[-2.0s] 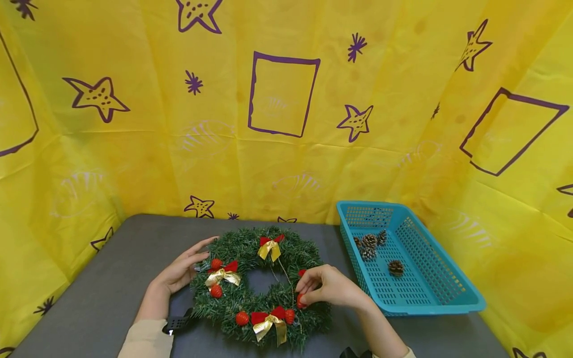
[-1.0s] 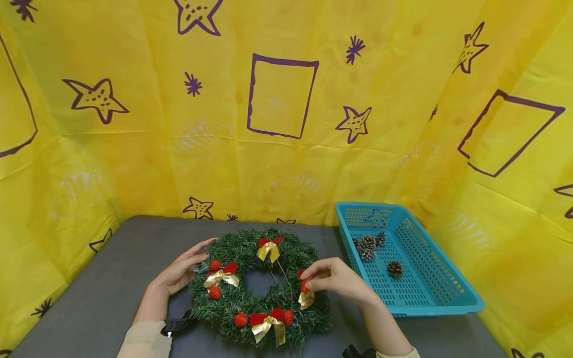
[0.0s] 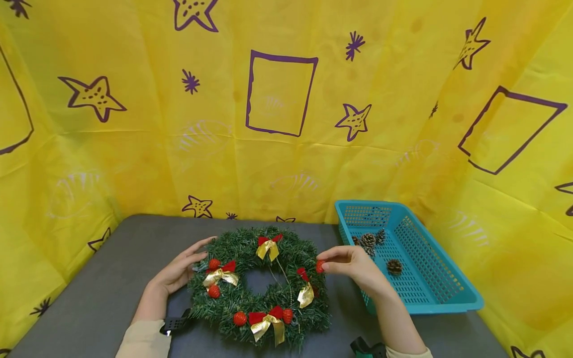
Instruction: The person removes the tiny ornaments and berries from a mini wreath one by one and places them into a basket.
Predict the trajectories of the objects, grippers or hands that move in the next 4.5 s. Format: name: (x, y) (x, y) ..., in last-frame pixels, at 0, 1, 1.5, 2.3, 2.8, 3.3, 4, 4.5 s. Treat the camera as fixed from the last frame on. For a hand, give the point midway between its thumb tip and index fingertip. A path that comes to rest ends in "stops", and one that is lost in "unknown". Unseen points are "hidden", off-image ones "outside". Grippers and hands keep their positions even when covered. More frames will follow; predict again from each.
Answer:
small red ball ornament: (321, 266) (349, 252) (362, 249) (377, 253) (383, 256) (394, 304) stops
right hand: (317, 265) (348, 250) (361, 247) (374, 250) (381, 254) (387, 256) (388, 254) (386, 249)

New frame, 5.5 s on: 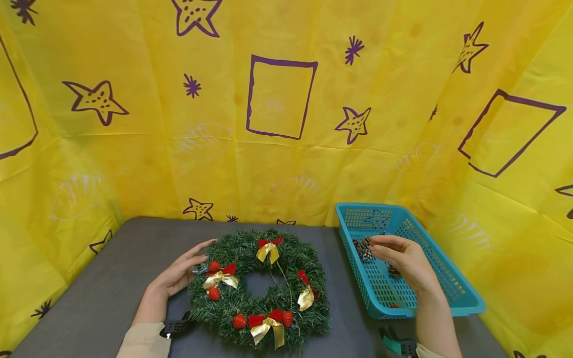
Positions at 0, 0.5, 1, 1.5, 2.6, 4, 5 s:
small red ball ornament: (287, 318) (287, 318) (287, 318) (287, 318) (287, 318) (289, 318) (292, 304)
right hand: (371, 246) (353, 251) (327, 261) (301, 277) (284, 316) (283, 319) (288, 306)

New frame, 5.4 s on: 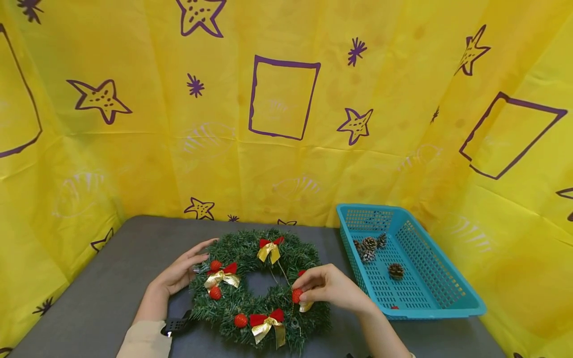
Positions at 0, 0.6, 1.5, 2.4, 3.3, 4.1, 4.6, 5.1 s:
small red ball ornament: (297, 295) (308, 279) (328, 260) (351, 248) (375, 243) (393, 246) (397, 248) (400, 248)
right hand: (293, 297) (305, 278) (325, 260) (349, 248) (374, 244) (393, 245) (399, 247) (402, 248)

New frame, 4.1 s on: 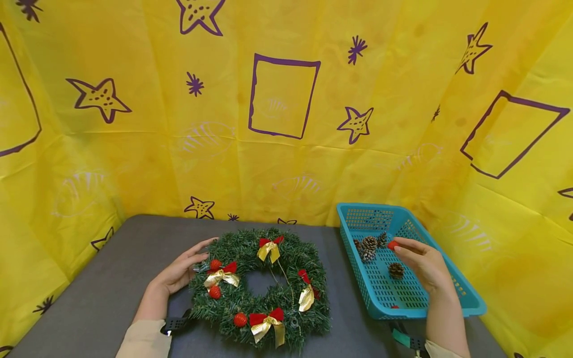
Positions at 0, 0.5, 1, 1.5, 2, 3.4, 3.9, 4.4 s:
small red ball ornament: (393, 246) (397, 248) (400, 248) (386, 263) hidden hidden hidden hidden
right hand: (393, 244) (399, 247) (402, 247) (406, 245) (406, 244) (391, 235) (369, 236) (330, 247)

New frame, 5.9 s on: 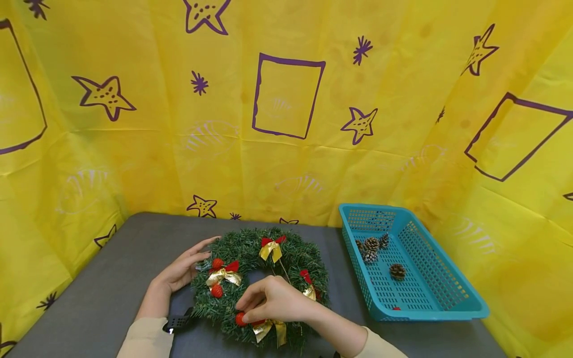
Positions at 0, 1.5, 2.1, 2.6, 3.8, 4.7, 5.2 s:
small red ball ornament: (241, 319) (243, 317) (244, 316) (248, 310) (281, 257) (309, 226) (333, 210)
right hand: (235, 319) (235, 322) (236, 319) (240, 315) (274, 259) (304, 225) (330, 210)

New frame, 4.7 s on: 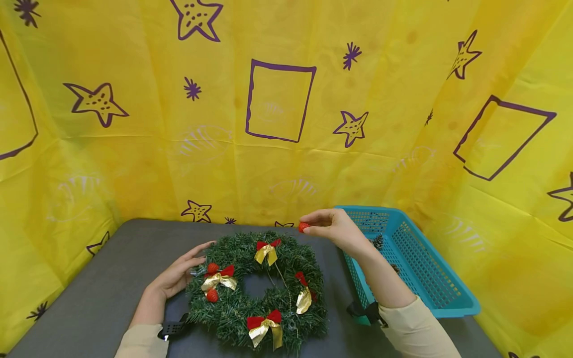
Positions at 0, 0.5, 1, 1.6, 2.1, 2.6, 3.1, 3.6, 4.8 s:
small red ball ornament: (304, 228) (327, 212) (346, 208) (367, 210) (378, 215) (388, 224) (388, 231) (378, 252) (378, 252)
right hand: (299, 227) (324, 212) (343, 207) (365, 209) (379, 215) (387, 224) (387, 231) (387, 234) (386, 224)

